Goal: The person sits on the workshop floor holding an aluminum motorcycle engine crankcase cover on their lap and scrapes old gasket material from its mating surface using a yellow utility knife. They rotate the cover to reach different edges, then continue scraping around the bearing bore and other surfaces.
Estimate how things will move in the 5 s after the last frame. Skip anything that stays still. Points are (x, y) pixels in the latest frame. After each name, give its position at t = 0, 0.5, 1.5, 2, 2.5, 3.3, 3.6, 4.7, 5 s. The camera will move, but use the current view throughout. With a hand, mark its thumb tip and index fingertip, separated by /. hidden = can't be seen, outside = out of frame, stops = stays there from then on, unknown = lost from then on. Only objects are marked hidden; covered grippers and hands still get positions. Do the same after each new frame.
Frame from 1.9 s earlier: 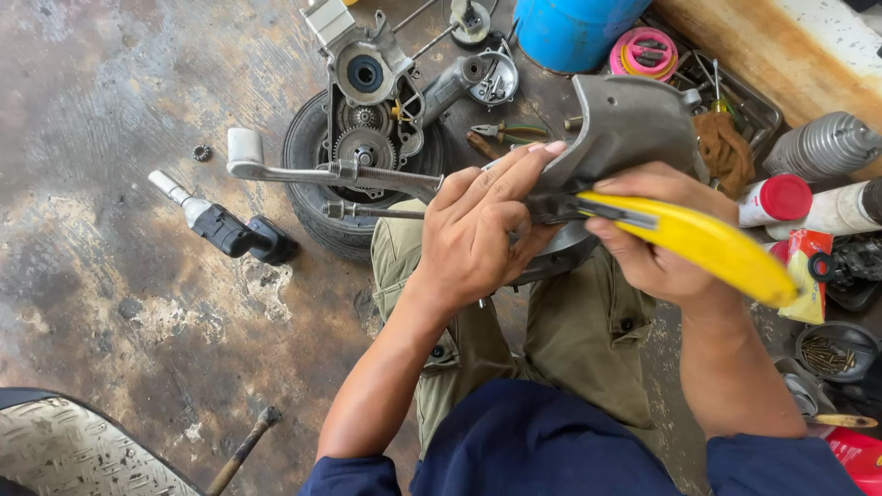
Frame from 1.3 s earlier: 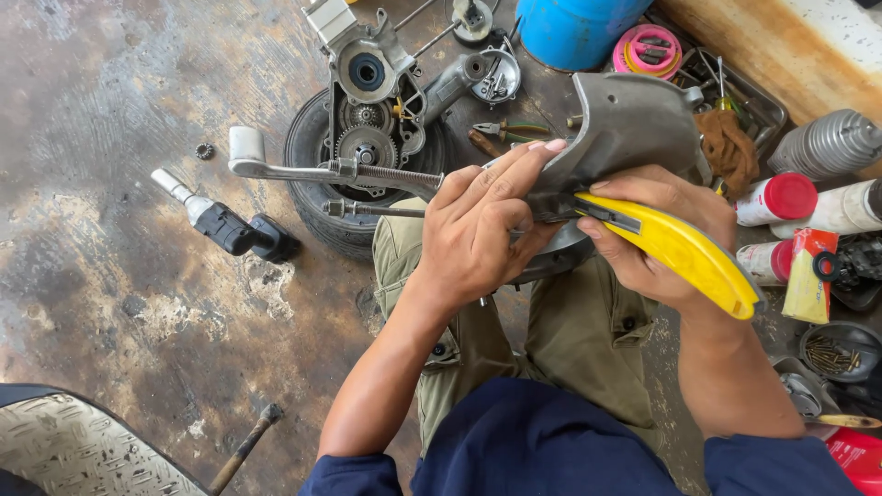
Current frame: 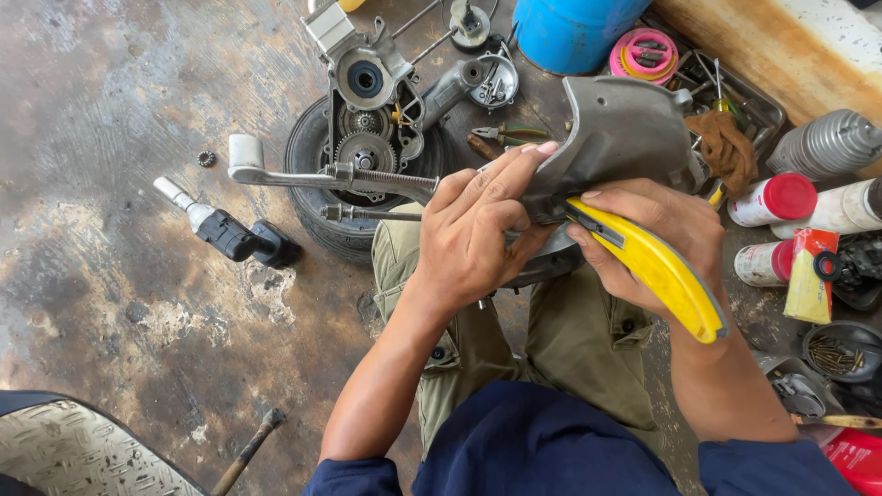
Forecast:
yellow utility knife: (650, 258) (657, 252) (657, 251) (654, 252) (663, 231) (673, 239) (648, 259) (622, 281) (619, 281)
right hand: (574, 223)/(589, 200) (575, 219)/(589, 198) (577, 217)/(591, 193) (575, 220)/(588, 195) (577, 209)/(587, 187) (584, 211)/(602, 185) (569, 229)/(594, 207) (554, 239)/(586, 223) (551, 238)/(586, 221)

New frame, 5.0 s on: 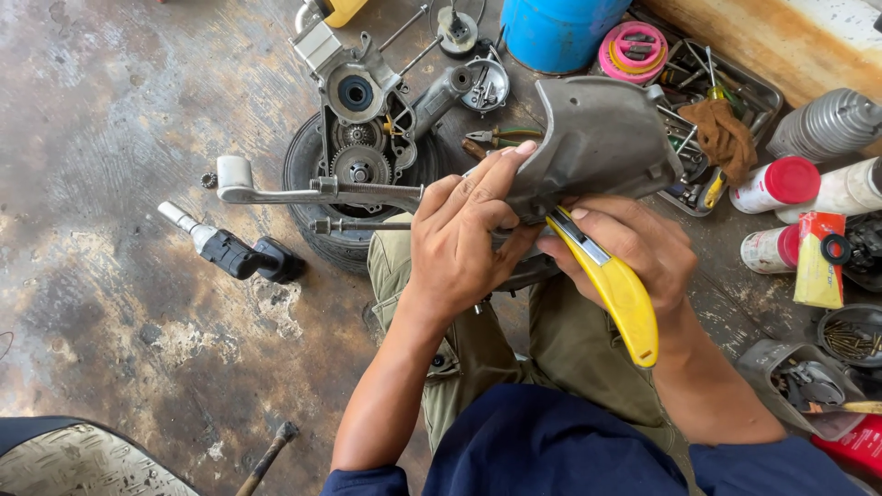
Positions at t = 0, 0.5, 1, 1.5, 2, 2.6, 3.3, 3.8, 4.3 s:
yellow utility knife: (612, 278) (622, 277) (615, 280) (617, 280) (614, 282) (640, 281) (652, 274) (632, 253) (639, 262)
right hand: (542, 238)/(574, 220) (549, 237)/(578, 221) (547, 237)/(576, 223) (549, 235)/(575, 223) (544, 236)/(570, 222) (570, 234)/(609, 227) (571, 241)/(598, 217) (564, 234)/(567, 208) (566, 239)/(570, 213)

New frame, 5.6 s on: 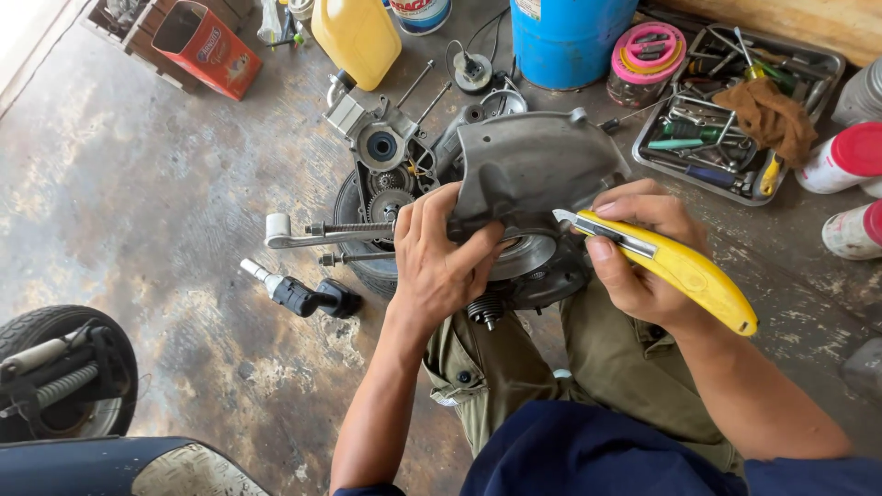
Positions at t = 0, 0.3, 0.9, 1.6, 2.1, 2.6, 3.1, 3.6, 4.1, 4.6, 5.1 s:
yellow utility knife: (666, 260) (672, 255) (680, 252) (681, 255) (634, 223) (612, 211) (601, 207) (611, 227) (636, 221) (630, 203) (630, 203)
aluminum crankcase cover with kick lever: (517, 218) (516, 216) (518, 217) (518, 212) (515, 206) stops
left hand: (499, 237)/(498, 221) (502, 232)/(478, 226) (503, 234)/(454, 226) (504, 231)/(438, 183) (505, 216)/(447, 159) (507, 215)/(451, 156) (503, 215)/(449, 157) (500, 211)/(445, 155) (502, 216)/(444, 158) (498, 219)/(442, 165) (490, 216)/(440, 176)
right hand: (591, 239)/(612, 211) (598, 235)/(618, 207) (609, 230)/(628, 202) (599, 243)/(622, 219) (564, 192)/(611, 170) (535, 210)/(607, 155) (522, 207)/(596, 151) (544, 218)/(605, 172) (585, 200)/(651, 149) (582, 192)/(621, 132) (582, 182)/(616, 139)

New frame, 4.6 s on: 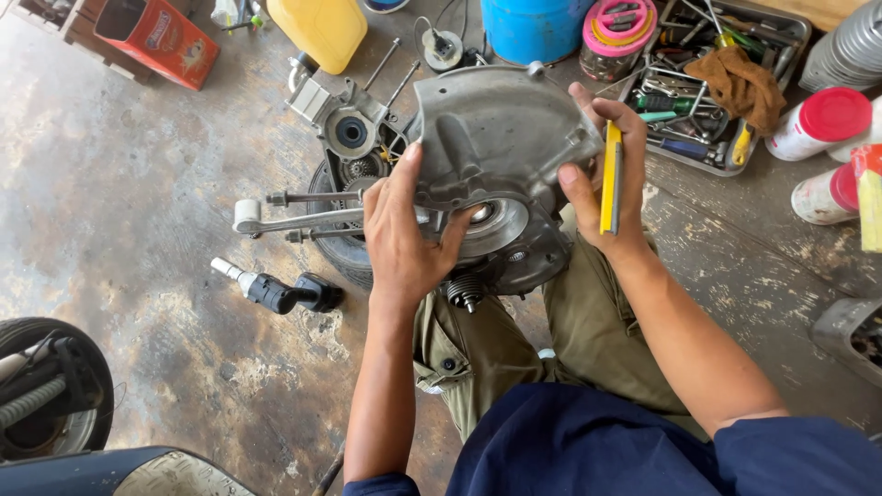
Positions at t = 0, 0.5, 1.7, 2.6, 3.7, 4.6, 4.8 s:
yellow utility knife: (611, 176) (611, 176) (620, 173) (599, 171) (608, 170) (620, 216) (640, 221)
aluminum crankcase cover with kick lever: (492, 187) (487, 189) (499, 187) (489, 179) (487, 175) (507, 216) (504, 222)
left hand: (477, 201)/(413, 147) (467, 198)/(410, 159) (438, 238)/(415, 207) (468, 200)/(405, 183) (483, 194)/(402, 176) (492, 184)/(423, 172) (496, 191)/(431, 180)
right hand: (561, 168)/(597, 102) (560, 157)/(594, 110) (570, 143)/(604, 106) (549, 150)/(595, 109) (546, 158)/(600, 120) (567, 206)/(622, 183) (600, 201)/(629, 192)

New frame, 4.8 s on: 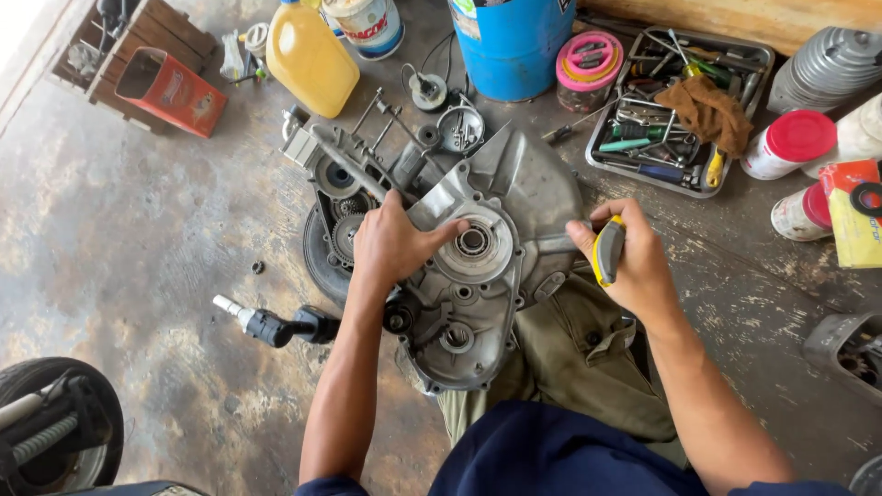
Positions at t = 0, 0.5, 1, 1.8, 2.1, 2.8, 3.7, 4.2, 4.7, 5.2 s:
yellow utility knife: (608, 249) (600, 225) (587, 225) (581, 224) (583, 225) (592, 232) (620, 165) (636, 188) (658, 222) (623, 249)
aluminum crankcase cover with kick lever: (478, 255) (495, 254) (491, 249) (485, 249) (486, 247) (486, 253) (487, 260) (485, 273) (489, 282) (474, 288)
left hand: (468, 227)/(409, 218) (483, 227)/(428, 209) (488, 246)/(420, 188) (490, 235)/(424, 194) (480, 235)/(427, 198) (487, 244)/(426, 208) (464, 232)/(422, 209) (454, 210)/(427, 210) (472, 208)/(451, 204) (455, 218)/(438, 215)
right hand: (569, 232)/(597, 222) (565, 200)/(587, 185) (558, 192)/(576, 179) (554, 195)/(569, 182) (556, 196)/(569, 180) (566, 193)/(579, 178) (617, 149)/(610, 100) (635, 169)/(612, 132) (669, 197)/(642, 163) (608, 222)/(587, 199)

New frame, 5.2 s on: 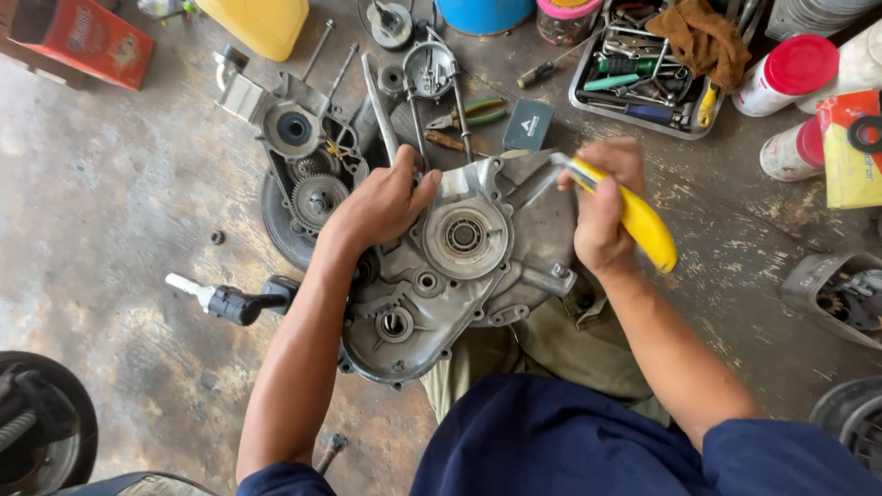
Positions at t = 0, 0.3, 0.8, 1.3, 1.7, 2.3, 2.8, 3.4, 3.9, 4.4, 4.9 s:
yellow utility knife: (626, 208) (598, 168) (584, 175) (586, 166) (571, 180) (554, 179) (575, 158) (570, 167) (558, 183) (595, 177) (581, 185)
left hand: (433, 179)/(415, 175) (439, 187)/(417, 179) (436, 188)/(416, 183) (430, 172)/(409, 172) (466, 195)/(458, 176) (455, 183)/(450, 186) (401, 135)/(404, 154) (452, 181)/(466, 164) (467, 191)/(463, 182) (425, 150)/(417, 120) (413, 168)/(392, 134)
right hand: (609, 178)/(584, 150) (532, 183)/(535, 163) (518, 193)/(528, 175) (521, 186)/(531, 168) (503, 199)/(513, 176) (492, 192)/(498, 171) (515, 169)/(525, 145) (512, 184)/(517, 157) (498, 201)/(505, 174) (537, 190)/(544, 162) (514, 192)/(524, 174)

